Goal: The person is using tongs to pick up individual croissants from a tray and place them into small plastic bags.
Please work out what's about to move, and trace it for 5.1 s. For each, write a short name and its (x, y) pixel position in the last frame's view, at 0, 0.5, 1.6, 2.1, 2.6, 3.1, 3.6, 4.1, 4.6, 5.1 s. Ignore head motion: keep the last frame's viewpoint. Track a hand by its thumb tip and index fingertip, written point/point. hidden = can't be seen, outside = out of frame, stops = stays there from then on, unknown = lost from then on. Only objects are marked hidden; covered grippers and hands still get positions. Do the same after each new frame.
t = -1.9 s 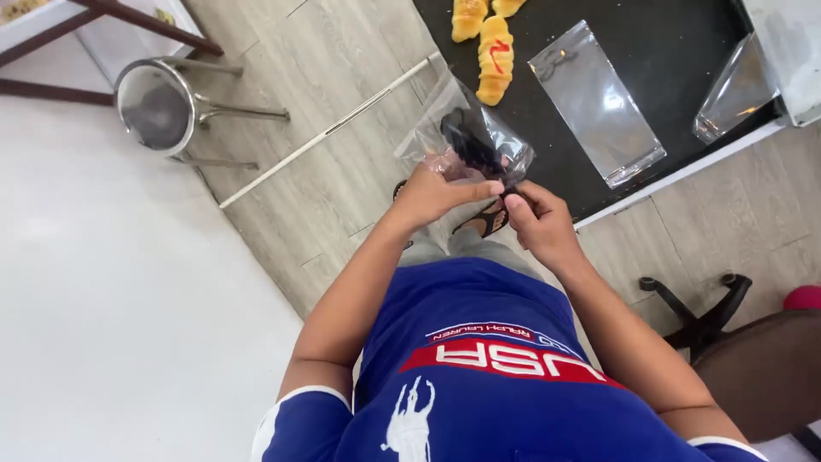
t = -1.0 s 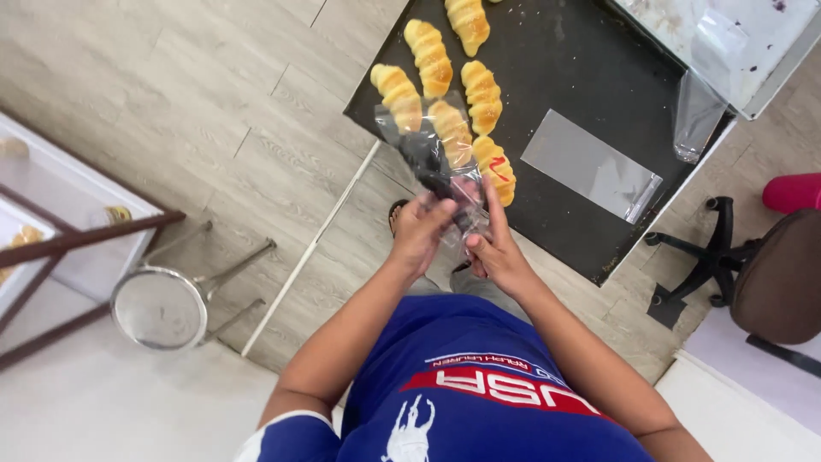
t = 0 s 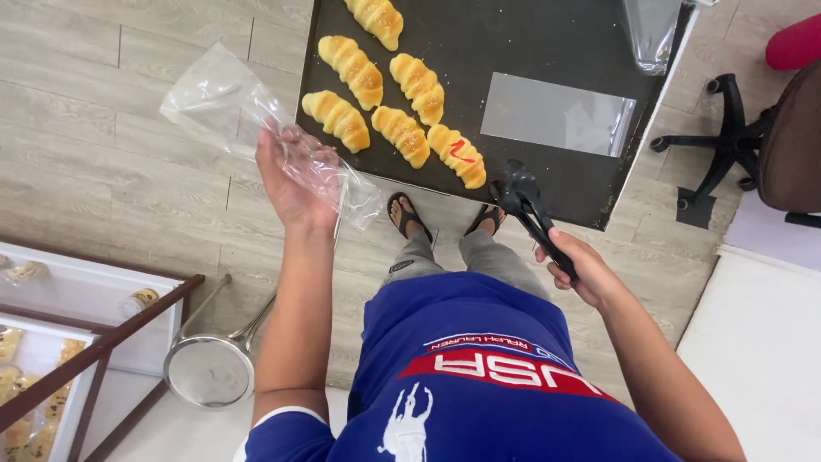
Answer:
black tongs: (536, 225) (497, 185) (568, 120) (551, 39) outside (748, 152) (781, 154) (673, 94) (569, 178) (486, 221)
croissant with red drizzle: (457, 155) (463, 156) (523, 63) (415, 64) outside outside stops
clear plastic bag: (267, 135) (324, 140) (503, 58) (432, 89) outside outside stops
clear plastic bag: (557, 114) (557, 114) (557, 114) (557, 114) (557, 114) (542, 114) (607, 64) (620, 135) (447, 213) (429, 219)
left hand: (260, 131)/(278, 129) (317, 122)/(335, 124) (535, 92)/(520, 67) (428, 52)/(397, 55) (535, 117)/(543, 103) (540, 120)/(555, 105) (572, 38)/(571, 28) (599, 168)/(591, 124) (454, 189)/(457, 169) (423, 238)/(432, 213)
right hand: (552, 228)/(539, 242) (517, 206)/(514, 200) (595, 154)/(581, 150) (522, 102)/(544, 96) outside (709, 161)/(719, 121) (740, 172)/(748, 154) (623, 143)/(654, 118) (581, 199)/(574, 166) (496, 243)/(508, 189)

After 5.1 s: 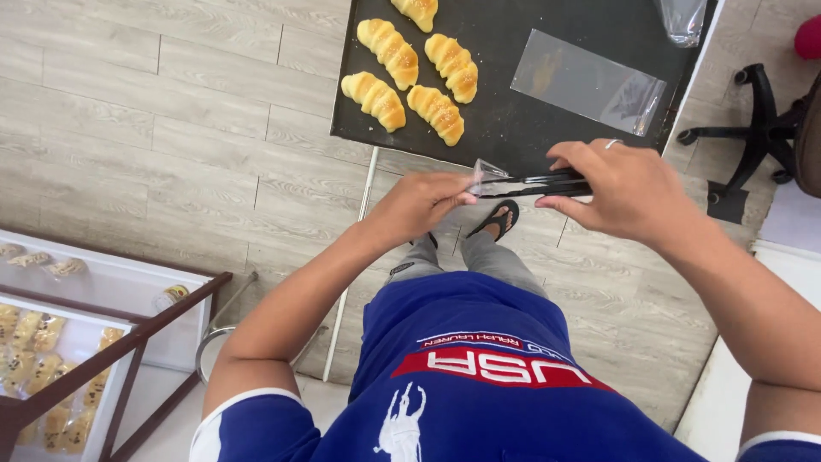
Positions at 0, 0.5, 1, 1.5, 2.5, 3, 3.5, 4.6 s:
black tongs: (532, 186) (517, 216) (546, 200) (646, 151) (711, 109) (581, 113) (528, 51) (507, 101)
clear plastic bag: (477, 184) (463, 226) (471, 204) (526, 186) (585, 132) (521, 118) (491, 10) (436, 65)
left hand: (471, 203)/(480, 178) (468, 223)/(481, 215) (478, 203)/(495, 178) (582, 144)/(589, 129) (647, 105)/(656, 78) (543, 123)/(552, 118) (514, 133)/(535, 121) (505, 66)/(497, 45)
right hand: (543, 208)/(555, 154) (524, 235)/(526, 185) (572, 215)/(570, 198) (670, 162)/(666, 144) (741, 121)/(734, 109) (562, 136)/(574, 54) (547, 88)/(587, 22) (540, 135)/(552, 80)

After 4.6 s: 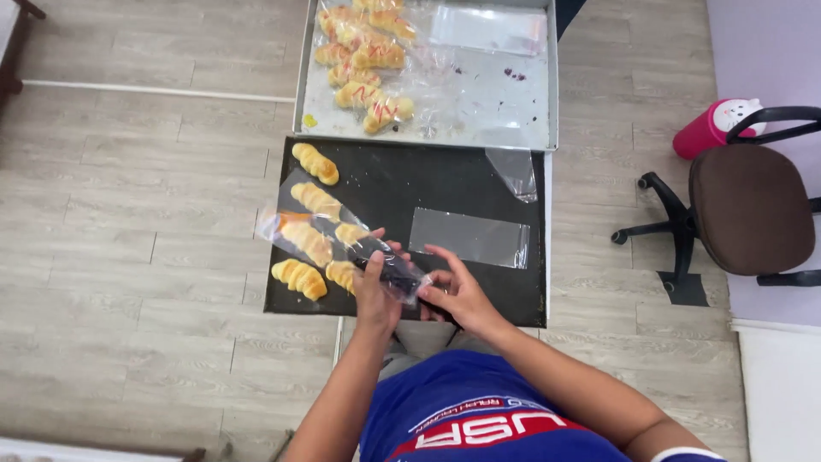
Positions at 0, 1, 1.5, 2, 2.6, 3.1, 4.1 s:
black tongs: (391, 269) (392, 266) (385, 284) (415, 261) (486, 235) (470, 220) (387, 252)
plain croissant: (353, 237) (353, 237) (346, 257) (383, 223) (439, 202) (435, 196) (337, 203)
clear plastic bag: (344, 246) (214, 259) (262, 205) (306, 181) (368, 173) (379, 166) (317, 180)
left hand: (378, 250)/(378, 231) (224, 260)/(241, 242) (259, 211)/(284, 191) (323, 185)/(339, 175) (396, 196)/(430, 167) (439, 176)/(428, 147) (295, 170)/(309, 150)
right hand: (420, 292)/(425, 247) (392, 264)/(396, 268) (404, 299)/(401, 285) (420, 277)/(429, 255) (495, 247)/(498, 225) (496, 238)/(490, 224) (398, 250)/(390, 257)

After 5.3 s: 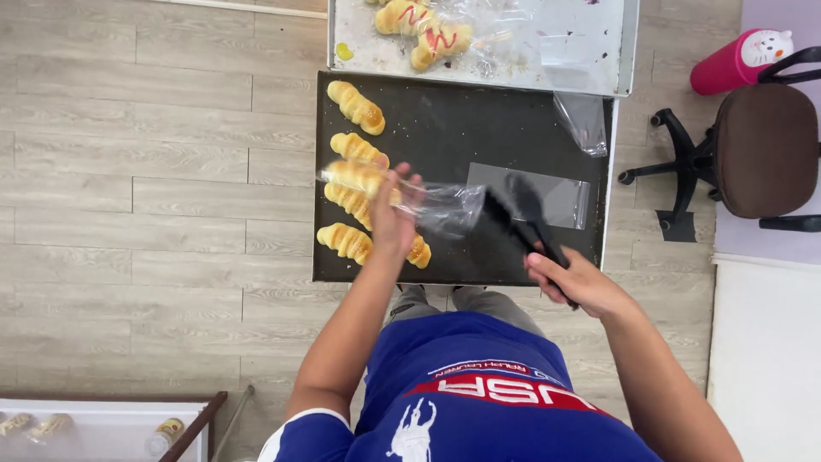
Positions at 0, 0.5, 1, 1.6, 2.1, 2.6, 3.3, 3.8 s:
black tongs: (532, 235) (613, 103) (659, 51) (731, 178) (603, 183) (511, 318) (493, 358) (516, 296)
plain croissant: (361, 180) (484, 163) hidden hidden (479, 3) stops
clear plastic bag: (400, 195) (522, 143) hidden hidden outside stops
clear plastic bag: (581, 121) (581, 121) (581, 121) (592, 126) (574, 229) (475, 311) (439, 345) (468, 268)
left hand: (390, 173)/(391, 162) (533, 230)/(526, 189) (553, 233)/(561, 226) (591, 114)/(581, 120) (590, 253)/(577, 245) (483, 315)/(480, 301) (452, 355)/(444, 344) (480, 290)/(465, 277)
right hand: (525, 249)/(528, 271) (531, 129)/(556, 122) (608, 69)/(634, 54) (680, 200)/(688, 194) (575, 223)/(575, 209) (534, 328)/(546, 344) (517, 373)/(532, 376) (546, 308)/(547, 312)

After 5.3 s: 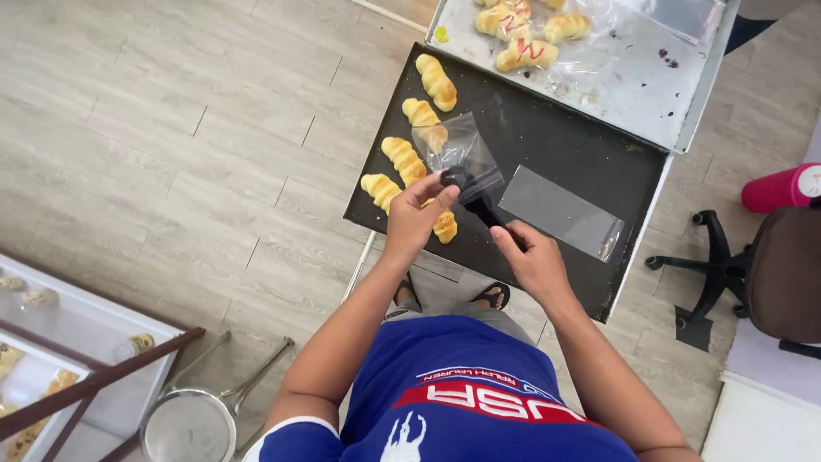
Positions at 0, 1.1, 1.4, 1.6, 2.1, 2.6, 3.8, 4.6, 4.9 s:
black tongs: (481, 205) (420, 214) (423, 218) (410, 213) (495, 278) (481, 262) (453, 223) (463, 238) (465, 261)
plain croissant: (443, 222) (443, 222) (443, 222) (443, 222) (443, 222) (443, 222) (436, 191) (422, 199) (419, 209)
clear plastic bag: (458, 154) (416, 191) (419, 189) (397, 198) (296, 189) (321, 273) (300, 254) (315, 185) (355, 137)
left hand: (458, 192)/(451, 175) (409, 189)/(413, 192) (393, 175)/(410, 158) (379, 170)/(373, 162) (298, 186)/(314, 174) (329, 277)/(349, 270) (304, 247)/(323, 245) (301, 178)/(320, 178) (380, 163)/(394, 149)
right hand: (495, 228)/(497, 242) (438, 246)/(462, 205) (441, 250)/(464, 213) (431, 254)/(455, 212) (511, 288)/(497, 283) (492, 249)/(472, 275) (457, 223)/(448, 229) (467, 262)/(475, 236) (467, 288)/(474, 260)

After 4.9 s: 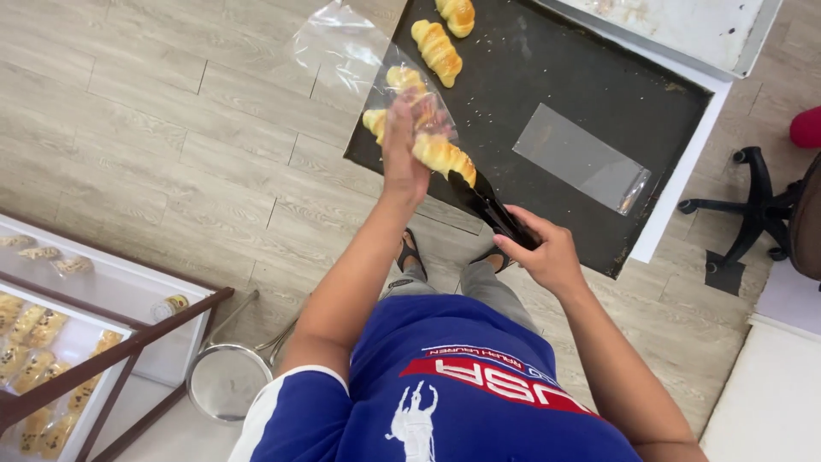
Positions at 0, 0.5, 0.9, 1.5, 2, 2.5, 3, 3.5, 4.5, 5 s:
black tongs: (494, 212) (603, 192) (623, 185) (567, 141) (587, 198) (595, 254) (753, 161) (687, 148) (557, 258) (548, 263)
plain croissant: (444, 158) (551, 130) (545, 143) (507, 92) outside outside outside hidden hidden hidden
clear plastic bag: (372, 80) (432, 117) (491, 109) (507, 115) outside outside outside hidden hidden hidden
clear plastic bag: (581, 158) (581, 158) (581, 158) (581, 158) (581, 158) (575, 152) (683, 163) (656, 170) (445, 199) (484, 232)
left hand: (403, 105)/(416, 90) (537, 107)/(517, 81) (587, 136)/(550, 109) (541, 105)/(529, 100) outside (589, 163)/(608, 151) (660, 174)/(663, 120) (626, 172)/(627, 159) (458, 223)/(462, 222) (468, 222)/(480, 230)
right hand: (497, 240)/(504, 210) (596, 217)/(622, 184) (627, 209)/(643, 175) (560, 166)/(581, 130) (580, 221)/(607, 200) (605, 272)/(599, 266) (678, 187)/(708, 174) (657, 204)/(658, 162) (570, 271)/(582, 249) (563, 277)/(580, 257)

